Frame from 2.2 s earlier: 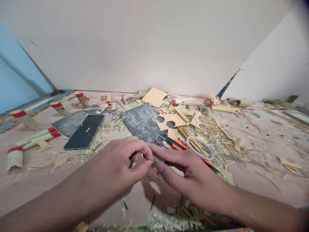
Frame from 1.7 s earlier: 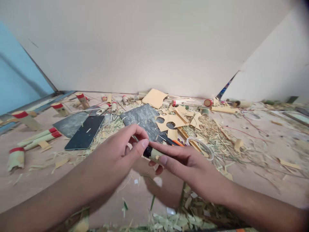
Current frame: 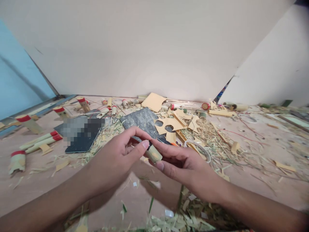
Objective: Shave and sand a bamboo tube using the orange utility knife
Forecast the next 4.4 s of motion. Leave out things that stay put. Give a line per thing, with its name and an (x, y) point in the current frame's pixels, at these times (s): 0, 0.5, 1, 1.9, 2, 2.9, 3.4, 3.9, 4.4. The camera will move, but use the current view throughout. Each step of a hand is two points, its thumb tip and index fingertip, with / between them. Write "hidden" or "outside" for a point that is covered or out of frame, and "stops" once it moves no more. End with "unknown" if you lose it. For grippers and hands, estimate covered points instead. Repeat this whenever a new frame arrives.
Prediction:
pale bamboo tube with black band: (153, 152) (153, 154) (148, 162) (146, 169) (146, 170) (155, 163) stops
small yellow sticker strip: hidden hidden hidden hidden hidden (144, 148) (163, 153) (160, 154) (159, 154)
left hand: (150, 141)/(149, 141) (156, 145)/(152, 142) (149, 147)/(149, 152) (137, 133)/(136, 140) (135, 131)/(134, 138) (148, 148)/(143, 148) (151, 152)/(161, 156) (156, 157)/(156, 161) (159, 154)/(157, 159)
right hand: (156, 164)/(147, 138) (154, 165)/(145, 137) (153, 176)/(145, 148) (148, 183)/(141, 171) (150, 179)/(143, 168) (157, 159)/(154, 150) (168, 151)/(162, 161) (162, 160)/(162, 161) (158, 165)/(160, 158)

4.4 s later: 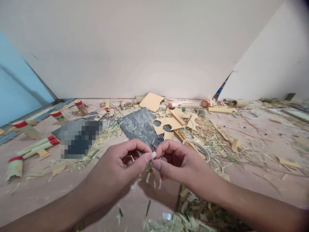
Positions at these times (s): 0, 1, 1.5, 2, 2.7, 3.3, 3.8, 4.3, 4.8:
left hand: (153, 155)/(152, 160) (153, 151)/(150, 159) (154, 154)/(151, 161) (155, 152)/(151, 162) (153, 160)/(153, 161) (152, 162)/(156, 163) (152, 163)/(157, 164) (145, 156)/(146, 160) (140, 152)/(145, 153)
right hand: (151, 166)/(155, 160) (153, 159)/(154, 162) (153, 159)/(155, 162) (153, 162)/(155, 162) (157, 159)/(155, 165) (158, 163)/(155, 170) (157, 164)/(155, 170) (158, 161)/(155, 167) (156, 156)/(158, 162)

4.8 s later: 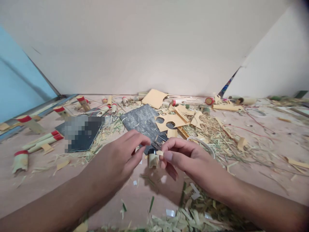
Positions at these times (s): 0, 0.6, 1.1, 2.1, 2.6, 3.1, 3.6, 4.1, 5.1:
small yellow sticker strip: (160, 153) (162, 160) (161, 168) hidden hidden hidden hidden hidden (159, 160)
left hand: (144, 149)/(149, 150) (147, 161)/(158, 162) (151, 162)/(157, 168) (148, 157)/(147, 161) (147, 158)/(147, 162) (146, 156)/(146, 163) (147, 156)/(147, 163) (147, 157)/(147, 161) (154, 151)/(148, 144)
right hand: (161, 153)/(163, 160) (161, 165)/(164, 171) (159, 168)/(163, 177) (156, 171)/(148, 150) (157, 170)/(143, 151) (154, 172)/(145, 151) (154, 173)/(144, 151) (155, 172)/(145, 151) (156, 174)/(149, 142)

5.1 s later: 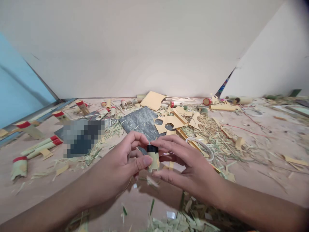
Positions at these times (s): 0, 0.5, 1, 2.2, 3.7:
left hand: (152, 153)/(147, 147) (154, 161)/(154, 143) (154, 156)/(155, 140) (156, 153)/(161, 142) (154, 158)/(158, 149)
right hand: (155, 176)/(147, 144) (157, 183)/(150, 146) (158, 179)/(150, 143) (164, 159)/(150, 140) (157, 162)/(154, 138)

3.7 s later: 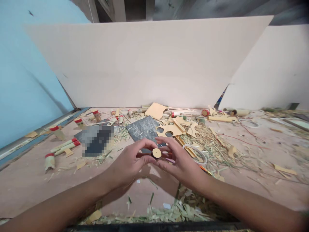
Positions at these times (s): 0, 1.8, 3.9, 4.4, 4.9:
pale bamboo tube with black band: (156, 153) hidden (73, 147) stops
orange utility knife: hidden (173, 155) (197, 120) (196, 120) (199, 121)
left hand: (154, 157)/(157, 150) (90, 136)/(86, 132) (183, 120)/(181, 116) (184, 119)/(182, 116) (186, 114)/(184, 110)
right hand: (156, 161)/(155, 141) (166, 151)/(161, 151) (195, 123)/(195, 123) (194, 122)/(193, 123) (192, 119)/(193, 120)

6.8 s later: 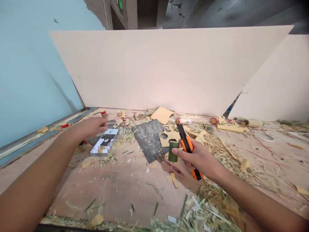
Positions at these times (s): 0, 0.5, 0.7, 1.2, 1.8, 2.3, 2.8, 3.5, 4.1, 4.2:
orange utility knife: (190, 151) (189, 152) (189, 152) (187, 153) (188, 156) (185, 156) (181, 160) (174, 152) (170, 159) (170, 159)
green bamboo tube: (173, 151) (173, 151) (173, 151) (172, 152) (170, 151) (157, 149) stops
left hand: (109, 131)/(106, 133) (98, 145)/(95, 142) (101, 142)/(99, 140) (111, 130)/(105, 132) (177, 161)/(165, 150) (160, 150)/(160, 145) (164, 148)/(164, 150) (167, 151)/(160, 156) (170, 160)/(159, 155) (170, 160)/(158, 155)
right hand: (173, 148)/(183, 151) (173, 149)/(182, 151) (172, 149)/(182, 151) (171, 150)/(182, 151) (173, 150)/(177, 153) (178, 149)/(174, 149) (174, 148)/(173, 157) (174, 157)/(165, 144) (170, 165)/(161, 149) (169, 165)/(161, 149)

